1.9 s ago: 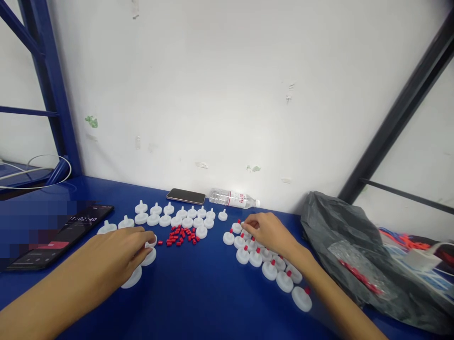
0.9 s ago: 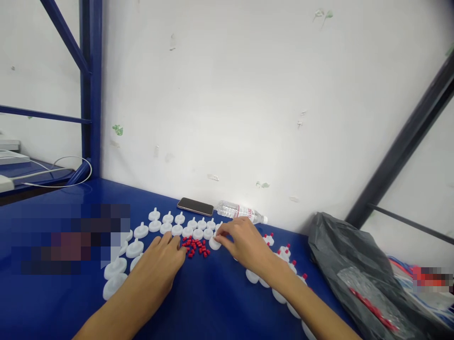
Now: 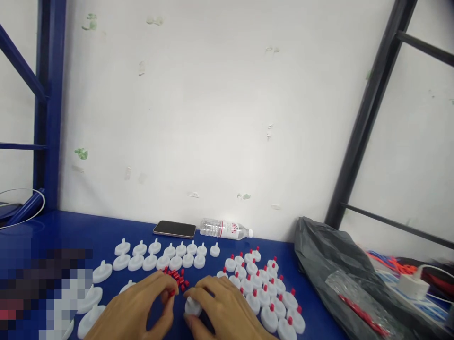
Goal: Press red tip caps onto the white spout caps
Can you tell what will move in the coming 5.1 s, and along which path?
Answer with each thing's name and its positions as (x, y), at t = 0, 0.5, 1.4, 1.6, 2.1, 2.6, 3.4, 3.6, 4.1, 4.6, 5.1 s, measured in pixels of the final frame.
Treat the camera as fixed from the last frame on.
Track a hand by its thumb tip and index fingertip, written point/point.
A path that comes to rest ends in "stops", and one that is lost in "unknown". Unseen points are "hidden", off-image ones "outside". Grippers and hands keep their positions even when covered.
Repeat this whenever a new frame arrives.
white spout cap: (192, 306) (193, 311) (198, 304) (201, 308) (199, 306) (207, 304) (225, 296) stops
white spout cap: (215, 250) (215, 250) (215, 250) (215, 250) (215, 250) (215, 250) (215, 247) (215, 246) (203, 292) (199, 308) (196, 301)
red tip cap: (172, 292) (180, 293) hidden hidden hidden hidden (228, 285) (228, 285) hidden hidden hidden
red tip cap: hidden hidden hidden hidden hidden hidden hidden hidden (181, 288) (184, 307) hidden
left hand: (170, 292)/(176, 297) (181, 298)/(186, 300) (181, 304)/(187, 323) (182, 311)/(188, 331) (181, 310)/(180, 339) (151, 296)/(159, 297) (161, 301)/(164, 308) (162, 304)/(167, 314) (169, 293)/(183, 290) (181, 304)/(190, 311) (176, 308)/(181, 311)
right hand: (188, 324)/(182, 301) (183, 334)/(182, 307) (187, 323)/(187, 288) (186, 332)/(185, 291) (190, 320)/(187, 308) (210, 296)/(206, 297) (210, 251)/(208, 252) (206, 245)/(211, 250) (209, 307)/(199, 304) (199, 324)/(192, 306) (196, 322)/(189, 289)

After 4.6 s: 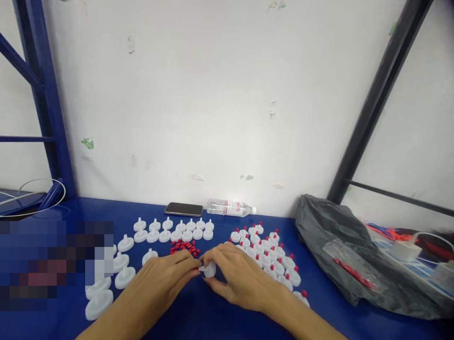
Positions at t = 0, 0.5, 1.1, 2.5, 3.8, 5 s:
white spout cap: (209, 269) (206, 264) (207, 271) (205, 273) (219, 253) hidden
white spout cap: (198, 233) (198, 233) (198, 233) (198, 233) (197, 234) (203, 273)
left hand: (194, 266)/(201, 271) (190, 269)/(194, 271) (194, 276)/(191, 284) (195, 266)/(197, 281) (173, 269)/(190, 251) (165, 273)/(182, 267)
right hand: (209, 280)/(202, 267) (207, 278)/(199, 254) (202, 289)/(201, 264) (201, 282)/(197, 258) (198, 226)/(198, 228) (205, 267)/(202, 276)

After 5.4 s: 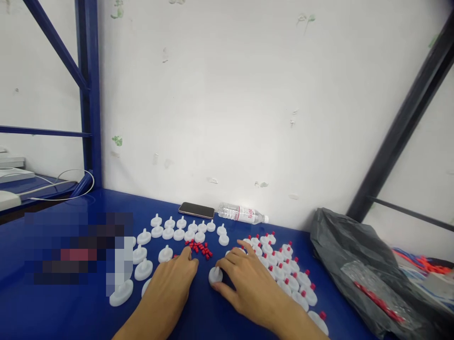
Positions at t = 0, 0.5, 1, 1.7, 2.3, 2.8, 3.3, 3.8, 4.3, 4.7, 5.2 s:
white spout cap: (216, 276) (215, 273) (215, 276) (220, 271) (221, 260) (221, 265) (217, 269) (219, 277) (225, 273) (230, 270) (230, 270)
white spout cap: (223, 240) (223, 240) (223, 240) (223, 240) (223, 240) (223, 240) (223, 240) (223, 240) (223, 240) (223, 240) (213, 260)
red tip cap: hidden (188, 249) (197, 258) (213, 273) (207, 259) (211, 262) (215, 265) (220, 269) hidden hidden hidden
left hand: (183, 265)/(191, 273) (176, 259)/(188, 262) (189, 258)/(196, 263) (210, 272)/(218, 279) (203, 259)/(205, 263) (203, 265)/(204, 282) (209, 264)/(209, 277) (188, 241)/(179, 258) (180, 245)/(182, 252) (182, 249)/(185, 255) (178, 255)/(183, 264)
right hand: (215, 286)/(216, 276) (214, 283)/(213, 266) (210, 288)/(214, 272) (217, 280)/(219, 271) (213, 275)/(213, 252) (214, 281)/(209, 252) (210, 278)/(207, 266) (217, 280)/(214, 274) (221, 254)/(219, 245) (223, 249)/(218, 242) (212, 264)/(208, 263)

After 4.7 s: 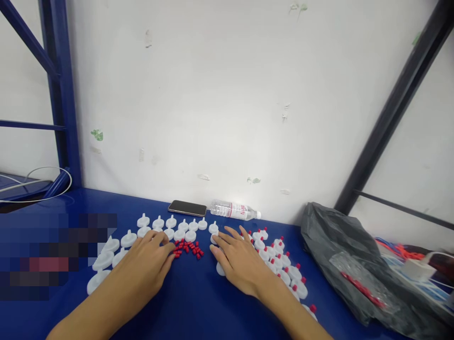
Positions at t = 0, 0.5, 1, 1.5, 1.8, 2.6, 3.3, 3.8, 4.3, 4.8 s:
white spout cap: (214, 239) (203, 261) (196, 280) (197, 280) (196, 282) (197, 287) (203, 278) (207, 270) stops
left hand: (170, 251)/(174, 256) (166, 257)/(172, 265) (173, 256)/(181, 265) (168, 261)/(182, 266) (174, 265)/(179, 275) (186, 269)/(195, 279) (190, 278)/(190, 287) (187, 274)/(197, 280) (187, 273)/(200, 277) (190, 269)/(200, 276)
right hand: (214, 249)/(209, 241) (201, 266)/(197, 264) (194, 288)/(191, 285) (196, 287)/(192, 285) (195, 290)/(191, 288) (199, 292)/(193, 294) (205, 287)/(199, 283) (198, 287)/(199, 242) (196, 289)/(203, 239) (199, 282)/(200, 243)

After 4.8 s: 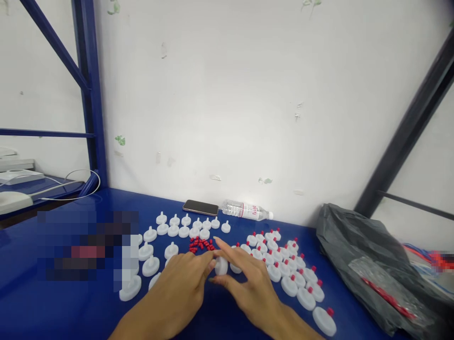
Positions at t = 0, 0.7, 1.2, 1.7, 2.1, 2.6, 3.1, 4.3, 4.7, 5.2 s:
white spout cap: (221, 265) (227, 277) hidden hidden hidden (241, 280) stops
white spout cap: hidden hidden (174, 265) (187, 279) (194, 278) (203, 271) (208, 265) (210, 268) (213, 268) (257, 298)
red tip cap: hidden (222, 271) hidden hidden hidden hidden hidden hidden hidden (244, 270)
left hand: (206, 264)/(215, 272) (189, 246)/(188, 256) (174, 250)/(175, 260) (185, 263)/(185, 276) (191, 280)/(197, 276) (203, 274)/(205, 267) (208, 268)/(209, 259) (214, 275)/(220, 259) (218, 276)/(217, 256) (171, 240)/(174, 240)
right hand: (215, 276)/(215, 240) (223, 276)/(218, 272) (221, 265)/(215, 255) (224, 267)/(219, 270) (223, 267)/(213, 263) (216, 264)/(221, 263) (218, 264)/(219, 263) (229, 269)/(228, 282) (229, 263)/(233, 281) (262, 284)/(284, 287)

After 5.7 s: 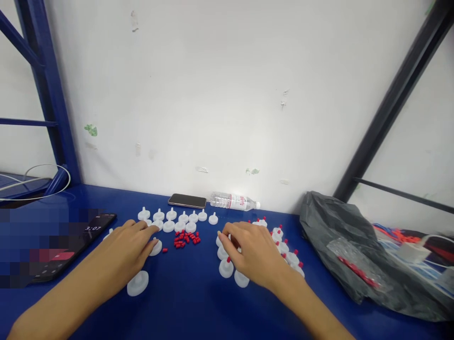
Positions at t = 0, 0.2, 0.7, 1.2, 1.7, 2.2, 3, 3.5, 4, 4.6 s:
white spout cap: (213, 219) (213, 219) (208, 226) (188, 271) (192, 263) (195, 260) (202, 242) (197, 253) (200, 252) (199, 256)
left hand: (151, 237)/(159, 238) (152, 237)/(158, 242) (161, 246)/(168, 252) (156, 247)/(163, 254) (185, 241)/(193, 244) (192, 251)/(194, 255) (196, 239)/(191, 241) (189, 240)/(175, 277) (184, 252)/(185, 256) (188, 252)/(195, 253)
right hand: (223, 234)/(228, 246) (222, 220)/(218, 215) (210, 223)/(209, 225) (191, 276)/(184, 273) (189, 272)/(185, 260) (191, 266)/(189, 258) (199, 249)/(198, 232) (193, 266)/(188, 237) (195, 264)/(191, 233) (195, 264)/(194, 235)

